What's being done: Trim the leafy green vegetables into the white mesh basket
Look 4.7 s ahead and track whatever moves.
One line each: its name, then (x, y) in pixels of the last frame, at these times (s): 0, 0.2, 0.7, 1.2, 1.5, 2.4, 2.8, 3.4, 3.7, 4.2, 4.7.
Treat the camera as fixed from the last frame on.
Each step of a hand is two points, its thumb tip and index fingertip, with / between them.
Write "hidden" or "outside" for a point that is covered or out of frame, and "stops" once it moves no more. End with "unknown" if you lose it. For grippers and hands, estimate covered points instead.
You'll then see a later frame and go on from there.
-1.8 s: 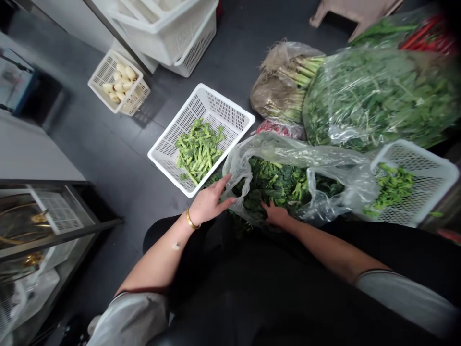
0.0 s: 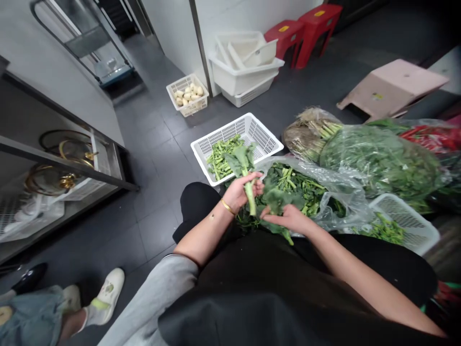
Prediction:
thick leafy green stalk: (246, 178) (242, 182) (242, 188) (240, 181) (232, 178) (229, 185) (223, 182) (228, 185) (235, 187) (213, 147) (242, 183)
leafy green stalk: (279, 207) (280, 186) (265, 174) (261, 172) (249, 168) (239, 172) (227, 169) (234, 171) (245, 173) (218, 141) (253, 174)
left hand: (255, 174)/(258, 174) (253, 182)/(255, 178) (257, 190)/(257, 188) (253, 183)/(252, 181) (250, 183)/(245, 179) (236, 177)/(238, 186) (234, 176)/(233, 184) (240, 180)/(237, 180) (247, 186)/(243, 184) (222, 146)/(222, 143) (254, 183)/(253, 186)
right hand: (264, 215)/(262, 214) (261, 190)/(256, 195) (248, 203)/(261, 209) (257, 148)/(258, 154) (253, 164)/(256, 168) (249, 190)/(254, 194) (245, 207)/(243, 210) (244, 197)/(248, 199) (245, 179)/(252, 187) (245, 219)/(248, 212) (254, 177)/(264, 192)

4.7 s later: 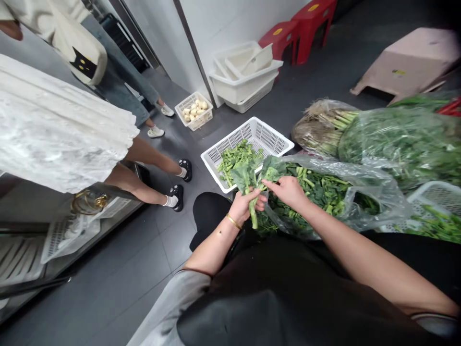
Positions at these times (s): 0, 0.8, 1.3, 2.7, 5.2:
thick leafy green stalk: (249, 190) (243, 195) (232, 196) (224, 163) (245, 187)
leafy green stalk: (259, 180) (249, 182) (245, 181) (237, 157) hidden
left hand: (261, 189)/(261, 192) (251, 185)/(249, 189) (246, 197)/(248, 195) (236, 163)/(232, 164) (251, 184)/(253, 187)
right hand: (261, 183)/(273, 197) (252, 195)/(256, 199) (252, 192)/(255, 196) (249, 220)/(257, 224) (262, 226)/(258, 219)

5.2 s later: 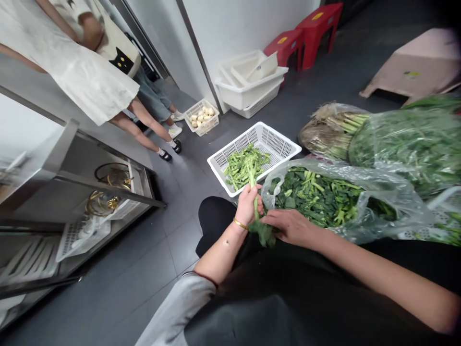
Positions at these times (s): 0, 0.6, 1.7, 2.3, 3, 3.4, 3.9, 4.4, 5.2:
clear plastic bag of leafy greens: (335, 200) (335, 200) (335, 200) (335, 200) (335, 178) (329, 188) (335, 198) stops
thick leafy green stalk: (253, 187) (258, 200) (259, 205) hidden hidden hidden hidden hidden hidden
bunch of leafy green stalks: hidden hidden hidden hidden hidden hidden (300, 192) (255, 164) (246, 197)
leafy green stalk: hidden hidden hidden hidden hidden hidden (306, 229) (281, 186) (267, 177)
left hand: (258, 185)/(261, 188) (259, 191)/(264, 204) (258, 191)/(262, 199) (249, 143)/(240, 140) (273, 171)/(277, 172) (260, 169)/(264, 168) (306, 206)/(327, 206) (275, 160)/(282, 165) (247, 187)/(254, 191)
right hand: (270, 227)/(266, 220) (273, 211)/(275, 213) (267, 211)/(273, 217) (311, 206)/(313, 210) (298, 228)/(286, 221) (326, 199)/(320, 202) (308, 181)/(309, 183) (289, 194)/(287, 187) (269, 180)/(269, 183)

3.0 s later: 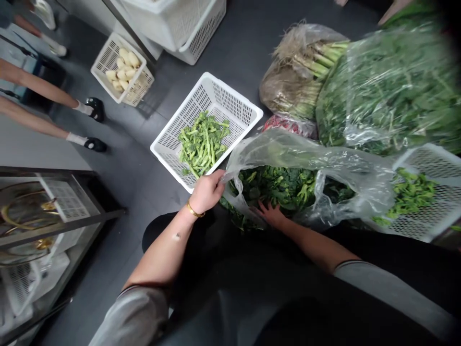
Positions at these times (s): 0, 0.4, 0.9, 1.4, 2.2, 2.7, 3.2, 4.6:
clear plastic bag of leafy greens: (299, 181) (291, 194) (300, 247) stops
bunch of leafy green stalks: hidden hidden (251, 273) (177, 222) (185, 253) (155, 264) (174, 260) (165, 260)
leafy green stalk: hidden hidden (263, 327) (226, 248) (197, 249) (195, 250) (190, 239) (178, 244)
left hand: (223, 185)/(228, 184) (207, 182)/(212, 176) (258, 326)/(289, 276) (204, 220)/(218, 225) (183, 241)/(194, 245) (200, 271)/(195, 259) (187, 276)/(196, 262) (179, 269)/(187, 250)
right hand: (264, 217)/(252, 209) (288, 188)/(283, 189) (259, 267)/(263, 255) (235, 276)/(236, 239) (200, 262)/(206, 250) (192, 265)/(200, 261) (191, 263)/(202, 265) (202, 260)/(197, 233)

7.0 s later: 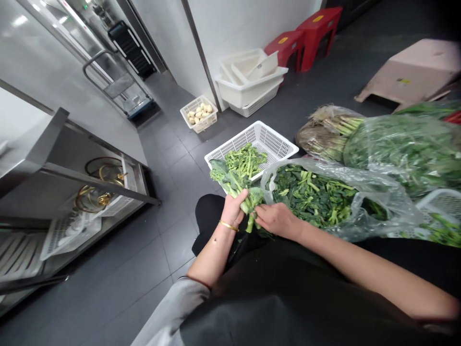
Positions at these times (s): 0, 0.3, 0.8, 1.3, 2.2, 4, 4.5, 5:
bunch of leafy green stalks: (230, 185) (243, 190) (240, 192) (234, 187) (237, 191) hidden (225, 140) (262, 173)
leafy green stalk: (252, 207) (258, 190) (253, 190) (257, 186) (254, 186) hidden hidden hidden
left hand: (246, 189)/(244, 188) (263, 205)/(260, 198) (255, 196)/(254, 193) (256, 204)/(251, 190) (250, 200)/(253, 194) unknown
right hand: (255, 217)/(260, 219) (260, 185)/(265, 192) (255, 190)/(257, 195) (262, 190)/(265, 193) (260, 183)/(270, 192) unknown

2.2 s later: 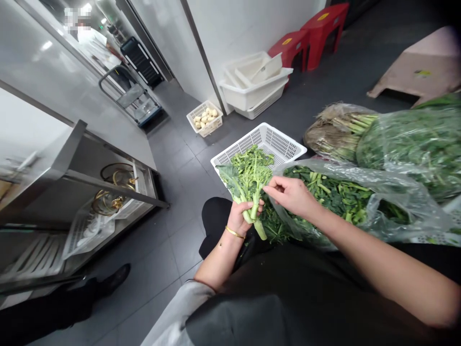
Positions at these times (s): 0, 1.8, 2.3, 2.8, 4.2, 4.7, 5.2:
bunch of leafy green stalks: (241, 195) hidden (228, 145) (265, 177) (240, 178) (252, 171) (251, 180)

